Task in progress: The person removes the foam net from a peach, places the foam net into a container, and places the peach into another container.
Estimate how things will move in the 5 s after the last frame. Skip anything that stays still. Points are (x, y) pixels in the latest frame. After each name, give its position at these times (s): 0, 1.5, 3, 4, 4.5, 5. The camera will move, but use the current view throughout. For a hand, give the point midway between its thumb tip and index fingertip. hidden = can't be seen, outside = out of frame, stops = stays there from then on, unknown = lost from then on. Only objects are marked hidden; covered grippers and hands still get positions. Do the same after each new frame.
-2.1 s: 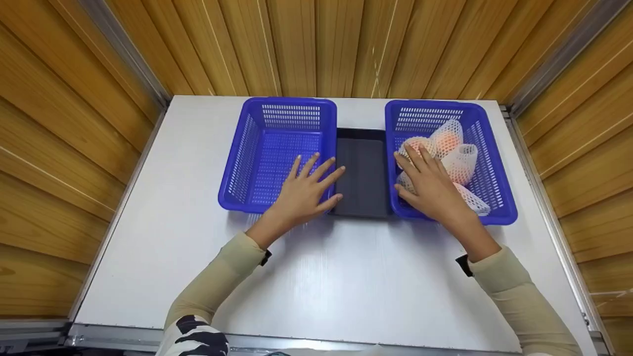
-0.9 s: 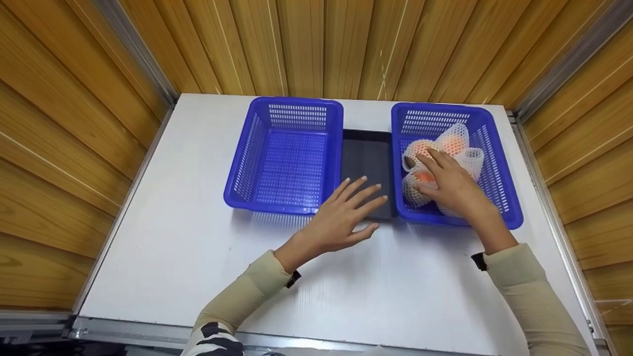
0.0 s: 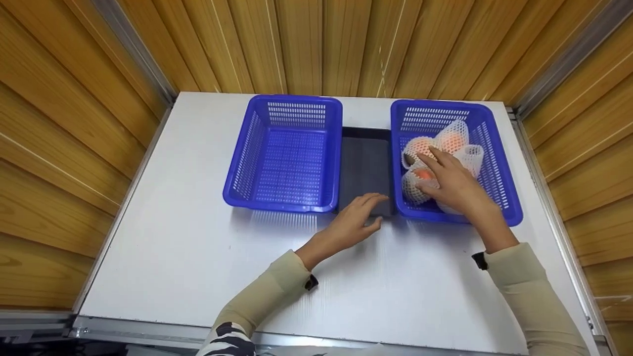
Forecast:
left hand: (390, 211) (409, 196) stops
right hand: (424, 173) (422, 175) (417, 185) stops

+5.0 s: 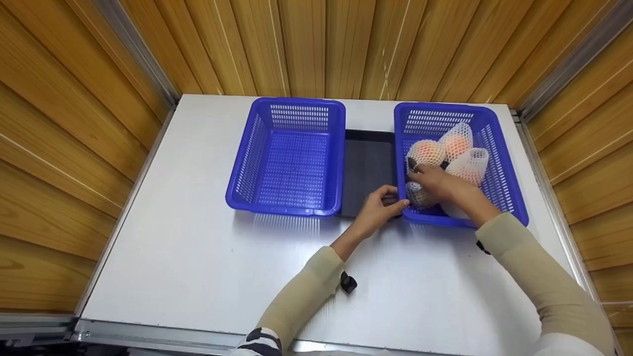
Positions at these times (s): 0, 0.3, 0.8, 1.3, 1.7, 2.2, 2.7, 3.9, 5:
yellow-red peach: (418, 194) (424, 191) (429, 177) (433, 177) (427, 178) (410, 180) (396, 182) (363, 192) (354, 194)
white foam net: (417, 194) (423, 190) (429, 175) (433, 175) (427, 176) (411, 178) (398, 179) (368, 191) (360, 193)
left hand: (413, 201) (412, 201) (412, 202) (411, 201) (407, 202) (391, 201) (377, 193) (360, 193) (354, 195)
right hand: (418, 192) (424, 193) (430, 181) (435, 180) (429, 181) (413, 186) (398, 188) (367, 199) (361, 202)

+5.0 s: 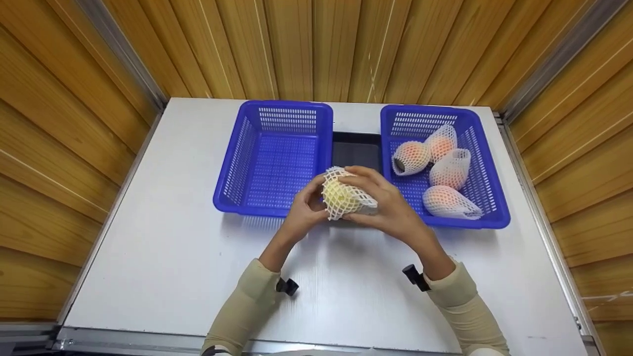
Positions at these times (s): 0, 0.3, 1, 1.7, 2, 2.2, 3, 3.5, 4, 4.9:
yellow-red peach: (340, 195) (335, 192) (332, 195) (330, 200) (334, 207) (337, 215) (346, 233) (345, 238) (342, 237) (347, 244)
white foam net: (346, 194) (346, 192) (352, 197) (361, 199) (365, 205) (366, 213) (358, 232) (351, 236) (347, 236) (348, 242)
left hand: (341, 196) (336, 194) (335, 198) (335, 203) (339, 209) (342, 217) (354, 233) (354, 236) (349, 231) (336, 234)
right hand: (347, 202) (350, 199) (357, 201) (368, 203) (370, 207) (370, 215) (359, 239) (350, 242) (347, 240) (348, 247)

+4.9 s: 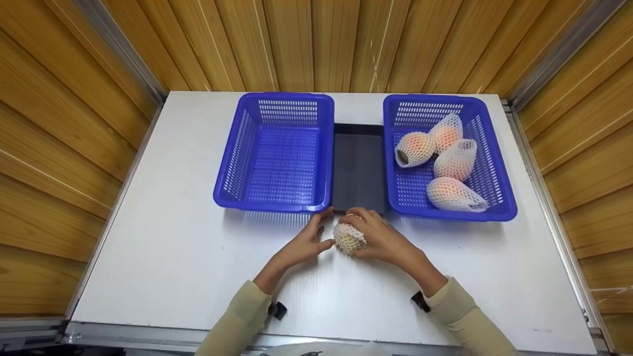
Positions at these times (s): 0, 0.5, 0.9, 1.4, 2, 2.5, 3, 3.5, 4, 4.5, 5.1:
yellow-red peach: (349, 238) (348, 237) (348, 237) (348, 237) (345, 238) (350, 231) (358, 199) (355, 174) (357, 162) stops
white foam net: (350, 236) (349, 234) (349, 234) (349, 234) (345, 237) (350, 229) (359, 197) (363, 175) (365, 163) stops
left hand: (339, 228) (333, 228) (335, 236) (329, 239) (331, 241) (342, 244) (336, 215) (335, 182) (346, 167) (353, 167) (356, 167)
right hand: (351, 241) (352, 230) (356, 228) (342, 241) (347, 248) (351, 240) (358, 205) (359, 179) (365, 164) (364, 161) (361, 161)

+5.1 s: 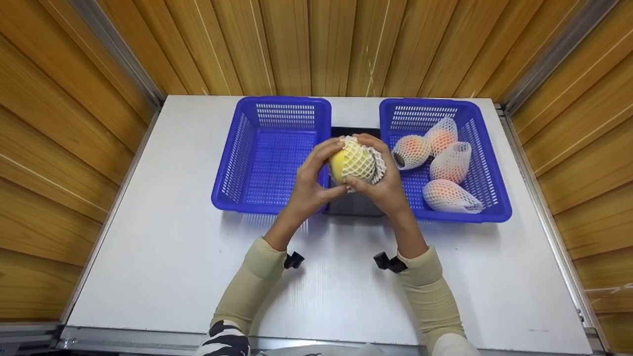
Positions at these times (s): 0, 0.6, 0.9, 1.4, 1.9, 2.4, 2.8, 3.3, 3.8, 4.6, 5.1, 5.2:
yellow-red peach: (350, 165) (346, 169) (344, 171) (340, 174) (338, 171) (336, 170) (334, 168) (332, 167) (294, 153) (266, 163) (260, 170) (259, 172)
white foam net: (362, 163) (362, 167) (362, 170) (358, 172) (360, 170) (360, 169) (361, 169) (360, 168) (387, 159) (389, 162) (383, 160) (381, 161)
left hand: (353, 168) (349, 172) (348, 175) (344, 178) (347, 176) (345, 175) (344, 174) (343, 174) (303, 160) (275, 168) (269, 175) (268, 177)
right hand: (358, 163) (359, 169) (359, 173) (355, 177) (358, 176) (359, 173) (358, 172) (359, 171) (390, 159) (395, 159) stops

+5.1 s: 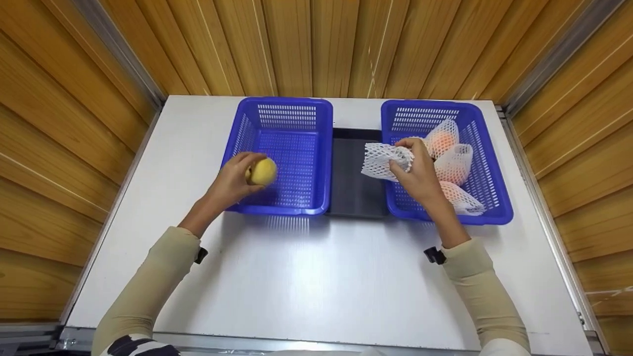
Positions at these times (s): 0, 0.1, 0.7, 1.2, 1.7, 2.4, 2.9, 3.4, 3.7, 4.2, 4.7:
yellow-red peach: (261, 171) (260, 173) (258, 175) (257, 177) (258, 181) (257, 185) (257, 191) (259, 192) (260, 192) (252, 189) (252, 189)
white foam net: (385, 161) (383, 162) (367, 165) (360, 168) (356, 174) (344, 180) (343, 184) stops
left hand: (270, 176) (269, 177) (267, 178) (267, 180) (267, 184) (268, 188) (267, 192) (269, 194) (270, 192) (272, 180) (305, 186)
right hand: (400, 157) (399, 157) (383, 158) (380, 165) (369, 170) (355, 184) (354, 194) (352, 189) (356, 184) (396, 172) (451, 186)

